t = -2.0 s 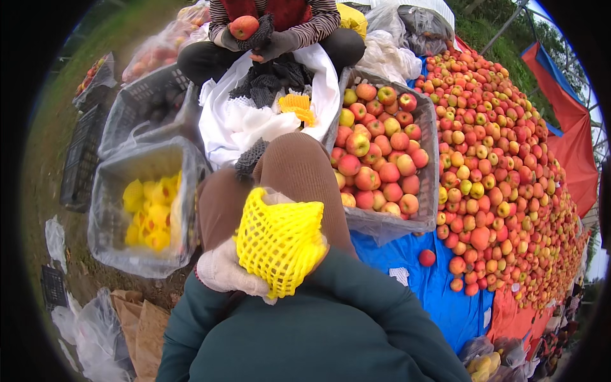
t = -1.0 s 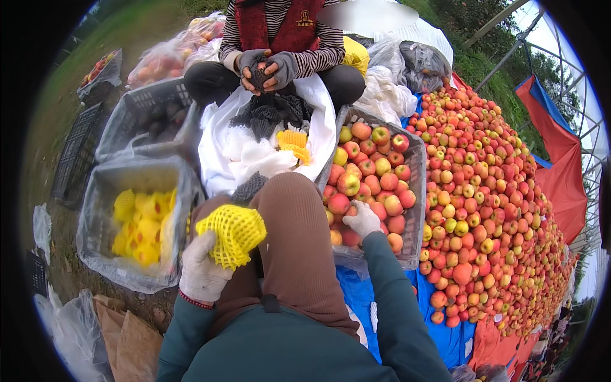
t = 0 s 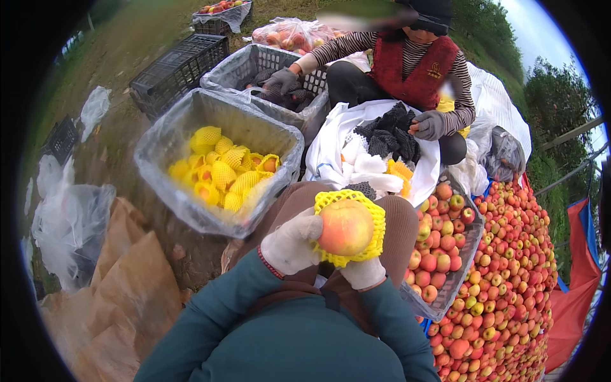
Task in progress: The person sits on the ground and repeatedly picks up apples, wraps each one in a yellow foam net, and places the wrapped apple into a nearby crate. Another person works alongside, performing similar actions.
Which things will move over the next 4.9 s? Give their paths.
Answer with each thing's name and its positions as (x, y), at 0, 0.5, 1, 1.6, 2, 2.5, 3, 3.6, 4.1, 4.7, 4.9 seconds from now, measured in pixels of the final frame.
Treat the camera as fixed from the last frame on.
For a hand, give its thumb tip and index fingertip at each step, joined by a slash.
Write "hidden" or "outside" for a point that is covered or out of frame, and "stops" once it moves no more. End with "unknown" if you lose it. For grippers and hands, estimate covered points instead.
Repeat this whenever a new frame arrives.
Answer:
yellow foam net: (355, 225) (339, 224) (292, 185) (232, 208) hidden hidden hidden hidden hidden hidden hidden
red-yellow apple: (345, 227) (323, 229) (287, 179) hidden hidden hidden hidden hidden hidden hidden hidden
yellow foam net: hidden hidden hidden hidden (400, 170) (400, 170) (397, 193) (403, 144) (359, 233) (376, 236) (406, 244)
dark gray foam net: (362, 190) (362, 190) (362, 190) (349, 193) (357, 193) (363, 194) (357, 186) stops
left hand: (319, 222)/(352, 206) (318, 236)/(321, 201) (297, 183)/(289, 160) (222, 217)/(225, 196) (263, 178)/(265, 166) (351, 205)/(362, 187) (346, 198)/(347, 190) (370, 150)/(367, 136) (371, 193)/(384, 179) (355, 207)/(366, 196) (371, 247)/(383, 229)
right hand: (338, 234)/(345, 210) (363, 223)/(372, 215) (306, 214)/(305, 203) (360, 183)/(361, 176) (430, 158)/(425, 156) (375, 190)/(369, 193) (392, 169)/(396, 169) (439, 157)/(440, 149) (411, 209)/(416, 192) (410, 214)/(405, 203) (403, 218)/(397, 208)

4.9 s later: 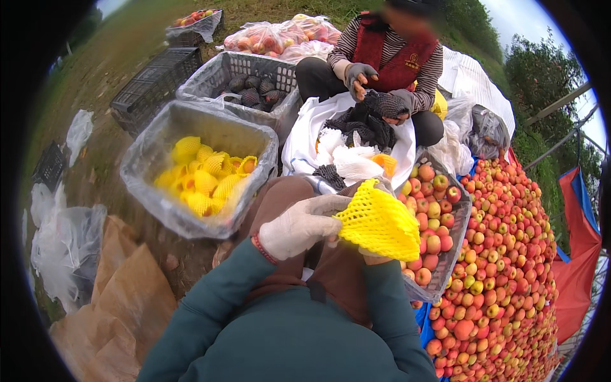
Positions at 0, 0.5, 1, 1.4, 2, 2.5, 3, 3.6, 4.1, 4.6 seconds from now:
yellow foam net: (379, 223) (345, 245) (343, 266) (335, 241) (337, 212) (318, 215) (334, 237) (268, 170) (188, 158) hidden
red-yellow apple: hidden hidden hidden hidden (418, 208) (335, 215) (319, 257) (261, 167) (187, 158) hidden
left hand: (339, 228)/(353, 210) (309, 243)/(321, 227) (323, 291)/(352, 258) (292, 222)/(336, 211) (310, 186)/(344, 189) (326, 213)/(339, 194) (262, 266)/(317, 231) (267, 177)/(255, 148) (188, 155)/(180, 146) (234, 166)/(239, 159)
right hand: (371, 197)/(364, 188) (372, 214)/(364, 209) (335, 228)/(324, 224) (393, 204)/(390, 192) (424, 206)/(428, 199) (366, 222)/(376, 194) (315, 255)/(312, 237) (285, 186)/(288, 179) (356, 182)/(357, 176) (386, 143)/(380, 141)

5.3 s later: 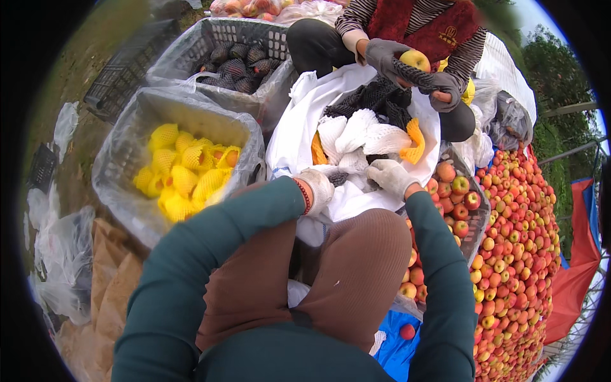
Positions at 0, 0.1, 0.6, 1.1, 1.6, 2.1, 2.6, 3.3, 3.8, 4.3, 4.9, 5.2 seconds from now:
yellow foam net: hidden hidden hidden hidden hidden hidden (393, 161) (359, 335) (344, 316) (363, 356) (363, 313) (335, 311)
left hand: (319, 204)/(322, 192) (316, 212)/(317, 208) (310, 233)/(311, 232) (310, 238)/(311, 237) (317, 234)/(327, 225) (320, 234)/(335, 226) (337, 227)/(343, 216) (349, 279)/(359, 243) (301, 268)/(308, 254) (308, 371)/(349, 340) (302, 285)/(347, 254) (295, 258)/(342, 233)
right hand: (368, 171)/(370, 172) (360, 199)/(361, 196) (352, 176)/(354, 170) (345, 197)/(346, 196) (344, 163)/(344, 157) (320, 172)/(322, 166) (395, 172)/(390, 159) (390, 276)/(379, 246) (371, 287)/(356, 266) (358, 282)/(352, 275) (405, 247)/(417, 234) (426, 248)/(432, 234)

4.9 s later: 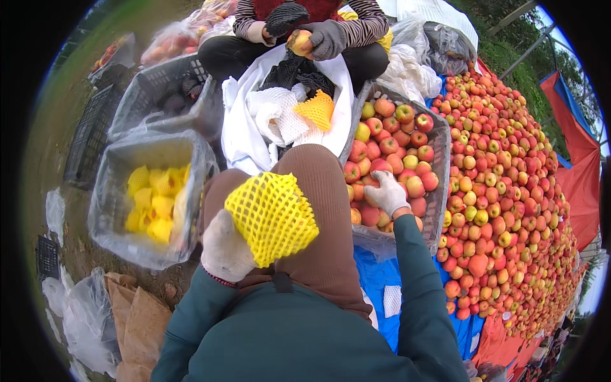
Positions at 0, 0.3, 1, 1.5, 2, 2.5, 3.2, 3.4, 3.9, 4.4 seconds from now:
yellow foam net: (271, 218) (253, 208) (211, 218) (241, 260) (185, 206) (161, 183) (135, 209) (130, 211) stops
red apple: (381, 171) (384, 180) (212, 210) (238, 277) (181, 204) (158, 184) (135, 209) (130, 211) stops
white woven sack of foam nets: (286, 110) (286, 110) (286, 110) (286, 110) (286, 110) (286, 110) (286, 110) (286, 110) (287, 125) (290, 126)
left hand: (217, 211)/(263, 185) (210, 194)/(255, 171) (195, 211)/(231, 178) (205, 290)/(233, 254) (188, 206)/(172, 180) (156, 183)/(154, 167) (139, 204)/(135, 190) (161, 174)/(165, 164) (274, 159)/(282, 144) (266, 159)/(264, 158)
right hand: (369, 188)/(376, 172) (386, 179)/(389, 166) (307, 169)/(305, 144) (256, 245)/(252, 233) (211, 228)/(210, 223) (253, 161)/(253, 155) (303, 113)/(304, 114) (292, 143)/(292, 147) (295, 113)/(295, 111) (325, 142)/(325, 140)

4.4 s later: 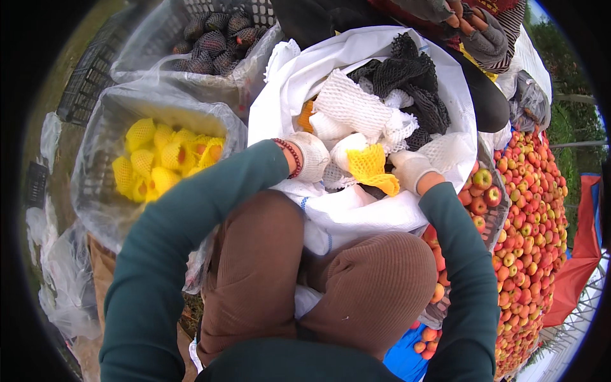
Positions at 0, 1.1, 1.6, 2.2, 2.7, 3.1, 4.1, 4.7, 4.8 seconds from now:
yellow foam net: (371, 168) (374, 311) (326, 345) (354, 366) (336, 364) (340, 322) (322, 368) (266, 337) (224, 306)
red apple: hidden hidden hidden hidden hidden (436, 223) (323, 369) (266, 325) (221, 291)
white woven sack of foam nets: (361, 136) (367, 121) stops
left hand: (320, 174)/(315, 166) (363, 324)/(391, 300) (324, 357)/(344, 332) outside/(368, 369) outside (323, 373)/(363, 307) outside (278, 339)/(250, 276) (241, 311)/(195, 251)
right hand: (393, 172)/(392, 166) (402, 289)/(391, 251) (361, 361)/(347, 333) (389, 343)/(372, 334) (410, 331)/(414, 307) (423, 234)/(428, 217) (386, 326)/(388, 283) (324, 354)/(333, 370) (258, 339)/(253, 350)

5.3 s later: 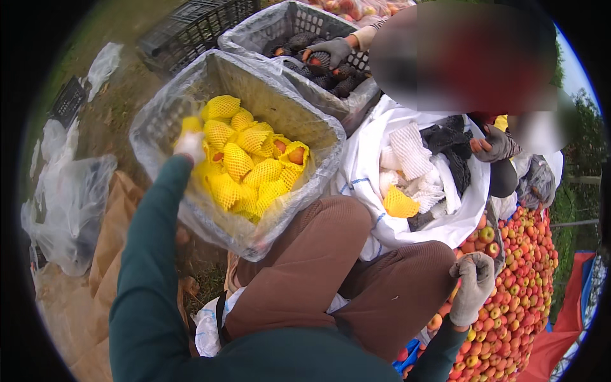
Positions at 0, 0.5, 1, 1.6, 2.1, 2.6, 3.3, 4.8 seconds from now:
yellow foam net: hidden hidden hidden (433, 205) (453, 214) (445, 272) (417, 329) (415, 305)
left hand: (202, 149)/(203, 137) (303, 176)/(310, 165) (449, 228)/(453, 231) (430, 204)/(435, 199) (438, 216)/(447, 213) (433, 256)/(431, 263) (410, 319)/(437, 296) (415, 311)/(420, 281)
right hand: (465, 261)/(467, 260) (424, 215)/(420, 214) (404, 245)/(398, 236) (419, 243)/(420, 240) (427, 234)/(428, 225) (508, 254)/(510, 240) (468, 299)/(441, 288) (403, 286)/(409, 280)

